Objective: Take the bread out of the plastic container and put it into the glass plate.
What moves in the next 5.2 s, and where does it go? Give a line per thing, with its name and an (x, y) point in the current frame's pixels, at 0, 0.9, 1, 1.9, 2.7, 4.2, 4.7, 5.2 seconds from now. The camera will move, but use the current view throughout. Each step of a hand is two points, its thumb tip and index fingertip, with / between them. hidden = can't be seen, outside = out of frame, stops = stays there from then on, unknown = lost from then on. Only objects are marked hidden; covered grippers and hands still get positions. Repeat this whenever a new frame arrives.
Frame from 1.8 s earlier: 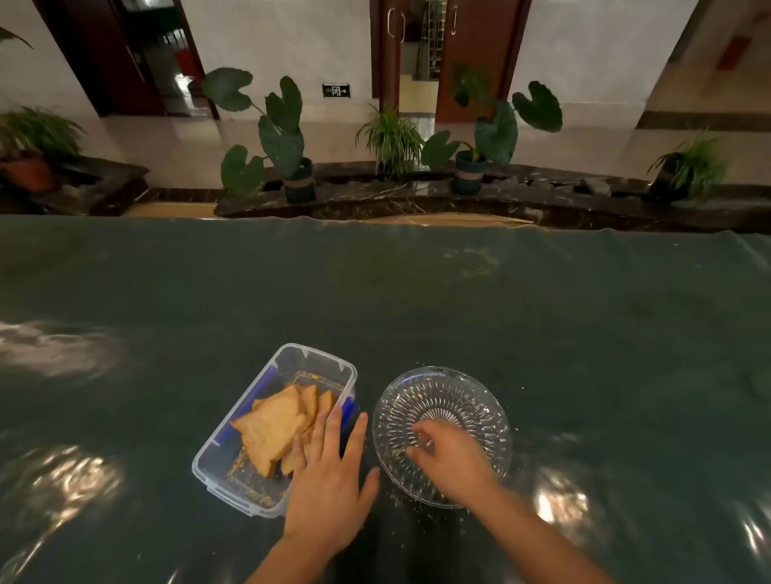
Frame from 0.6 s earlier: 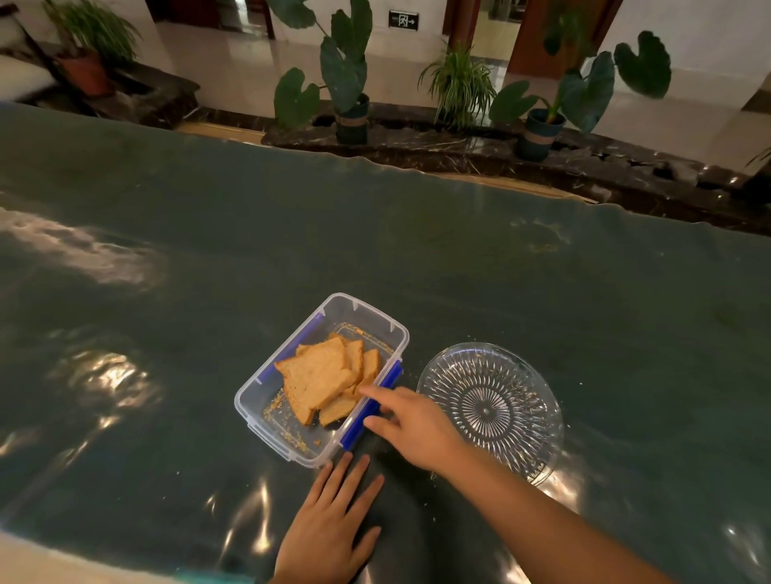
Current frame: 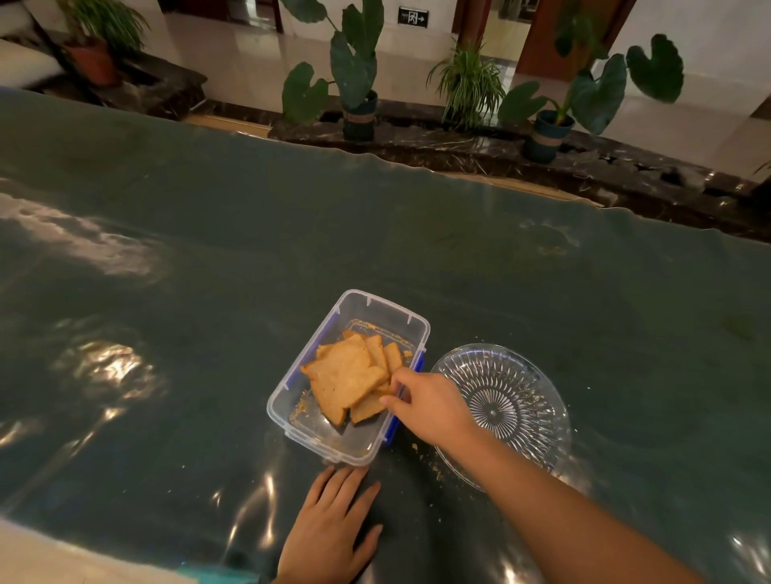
clear plastic container with blue clips: (349, 377) (372, 390) stops
bread slice with a curved crack: (377, 353) (377, 353) (377, 353) (377, 353) (377, 353) (372, 378) (368, 404) (408, 363)
toasted bread slice: (343, 376) (356, 390) (356, 390) (371, 388) (495, 405) (507, 392) stops
toasted bread slice: hidden hidden hidden (396, 344) (517, 374) hidden hidden hidden
left hand: (379, 538)/(378, 493) (302, 403)/(301, 391) (324, 393)/(302, 370) (354, 412)/(317, 372) (358, 418)/(317, 375) stops
right hand: (382, 396)/(394, 394) (380, 374)/(388, 361) (375, 377)/(389, 358) (393, 367)/(397, 340) (512, 399)/(519, 374) (370, 371)/(370, 344) (361, 406)/(372, 373) (400, 362)/(412, 345)

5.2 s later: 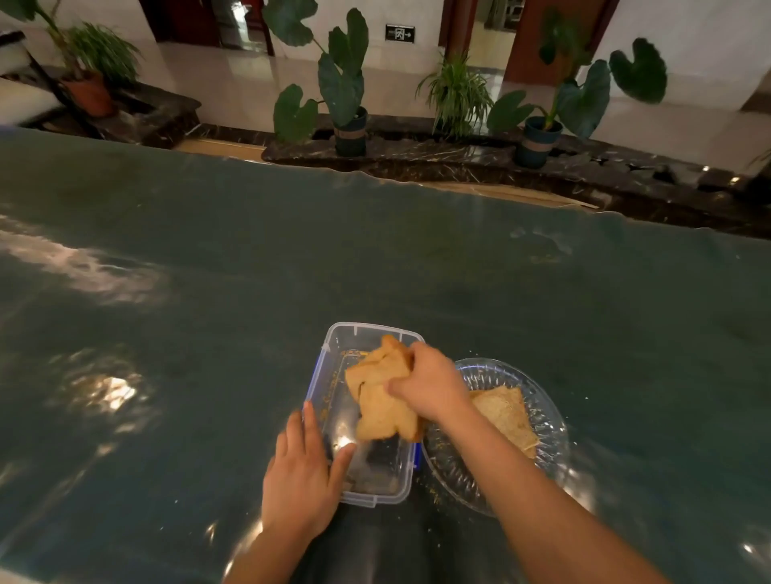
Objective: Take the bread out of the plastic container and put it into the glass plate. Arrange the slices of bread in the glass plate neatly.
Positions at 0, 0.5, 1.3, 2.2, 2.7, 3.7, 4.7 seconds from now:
clear plastic container with blue clips: (365, 412) (366, 412) (271, 369) (258, 370) stops
bread slice with a curved crack: (385, 393) (500, 425) (499, 430) (501, 431) (503, 432) (506, 369) (505, 367)
toasted bread slice: (350, 393) (350, 393) (350, 393) (350, 393) (350, 393) (350, 393) (498, 440)
left hand: (348, 442)/(305, 404) (322, 444)/(310, 397) (202, 405)/(217, 372) (401, 423)/(398, 393) (481, 441)/(474, 417) (479, 380)/(459, 363) (460, 448)/(472, 431)
right hand: (390, 384)/(401, 365) (499, 420)/(506, 400) (505, 416)/(514, 413) (509, 416)/(516, 412) (511, 425)/(523, 421) (515, 358)/(520, 354) (510, 441)/(531, 443)

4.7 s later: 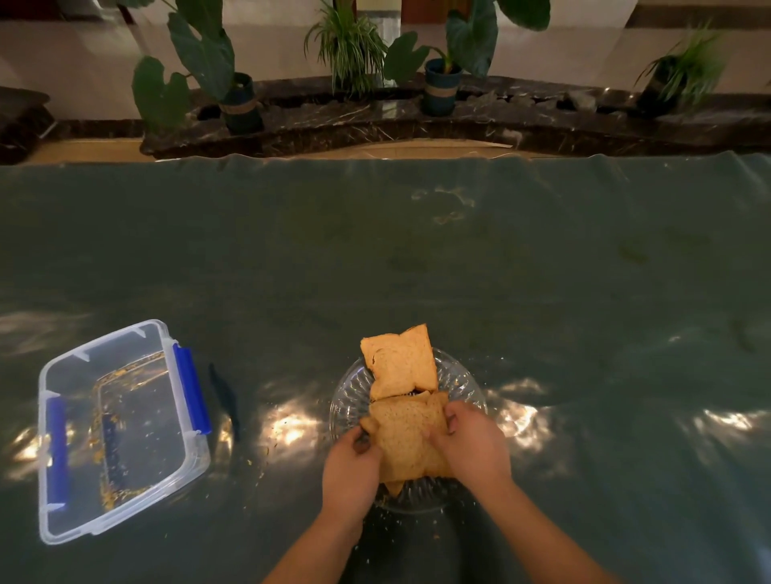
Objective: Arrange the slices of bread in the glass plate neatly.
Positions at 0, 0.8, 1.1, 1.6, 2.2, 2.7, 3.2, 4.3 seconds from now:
toasted bread slice: hidden (397, 448) (387, 453) (361, 440) (366, 415) (369, 416) (368, 417) (367, 409)
toasted bread slice: (410, 436) (443, 395) (443, 398) (445, 398) (445, 398) (445, 398) (445, 398) (448, 390)
toasted bread slice: hidden (439, 448) (439, 448) (418, 443) (411, 450) (413, 459) (452, 486) (423, 444)
left hand: (375, 453)/(382, 433) (364, 448)/(374, 441) (358, 451)/(358, 439) (338, 438)/(333, 423) (343, 414)/(336, 403) (344, 416)/(337, 401) (345, 415)/(336, 401) (342, 417)/(347, 413)
right hand: (426, 429)/(445, 429) (466, 385)/(478, 382) (466, 393)/(486, 381) (445, 447)/(462, 459) (436, 454)/(449, 466) (447, 464)/(448, 454) (469, 455)/(454, 445) (460, 421)/(464, 406)

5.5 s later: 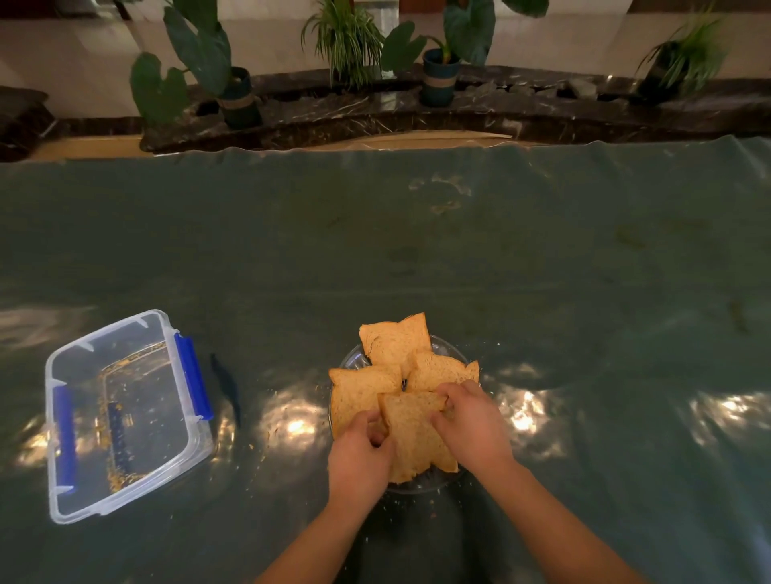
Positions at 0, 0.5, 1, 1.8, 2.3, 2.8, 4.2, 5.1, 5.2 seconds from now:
bread slice with a curved crack: (396, 343) (396, 343) (396, 343) (396, 343) (396, 343) (396, 343) (412, 354) stops
toasted bread slice: (363, 394) (364, 395) (369, 395) (370, 398) (370, 400) (369, 400) (378, 399) stops
toasted bread slice: (442, 374) (442, 374) (447, 389) (449, 399) (449, 400) (449, 398) (459, 407) (444, 396) (444, 396)
left hand: (388, 436)/(381, 409) (350, 415)/(333, 383) (355, 420)/(342, 382) (354, 419)/(356, 389) (356, 420)/(349, 388) (348, 417)/(348, 391) (356, 374)/(367, 368) (376, 370)/(386, 362) (375, 369)/(386, 364)
right hand: (431, 410)/(436, 388) (465, 379)/(473, 350) (481, 390)/(459, 364) (463, 390)/(472, 382) (461, 388)/(472, 388) (459, 382)/(469, 376) (444, 341)/(436, 330) (448, 372)/(442, 364) (450, 373)/(443, 365)

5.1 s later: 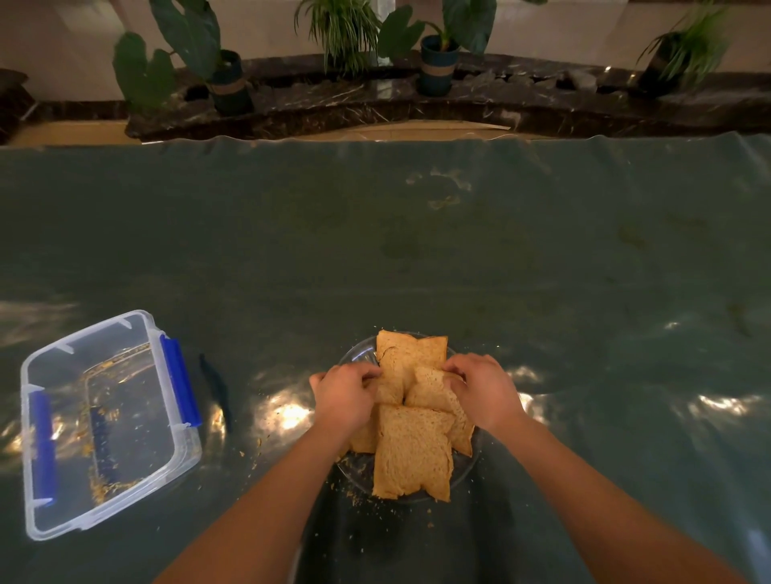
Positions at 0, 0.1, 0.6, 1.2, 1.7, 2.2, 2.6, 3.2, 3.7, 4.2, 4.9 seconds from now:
toasted bread slice: (376, 403) (376, 401) (376, 398) (380, 400) (371, 405) (366, 409) (363, 410) stops
left hand: (372, 374)/(383, 366) (371, 373)/(382, 367) (369, 371)/(381, 367) (376, 372)/(387, 367) (339, 387)/(347, 360) (332, 405)/(339, 373) (339, 435)/(342, 399) (374, 473)/(380, 440) (343, 440)/(340, 407) (336, 432)/(337, 403) (342, 437)/(350, 418)
right hand: (446, 377)/(441, 368) (448, 378)/(442, 369) (450, 381)/(445, 372) (451, 400)/(440, 381) (469, 381)/(471, 355) (478, 400)/(470, 386) (438, 429)/(450, 418) (426, 415)/(431, 401) (480, 423)/(480, 422) (474, 420)/(480, 416) (469, 403)/(469, 392)

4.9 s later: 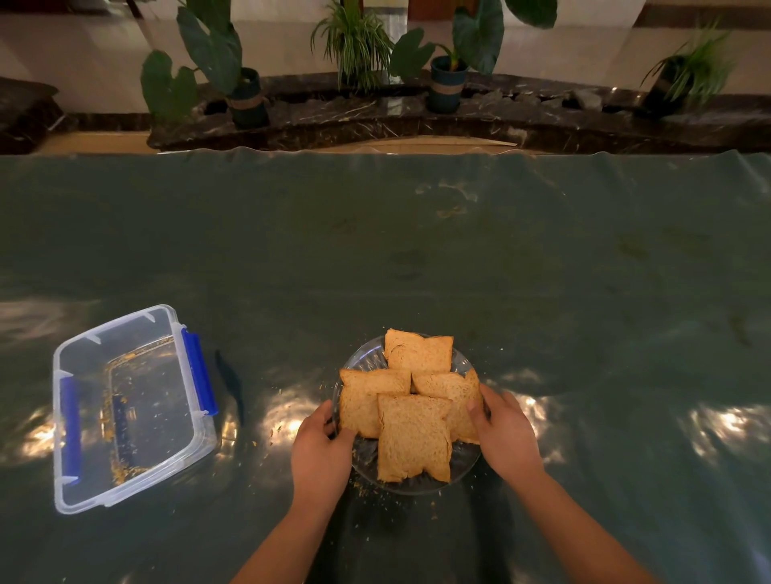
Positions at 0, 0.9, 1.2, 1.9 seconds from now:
left hand: (351, 429)/(360, 409) (350, 430)/(354, 426) (351, 429)/(358, 425) (356, 435)/(362, 420)

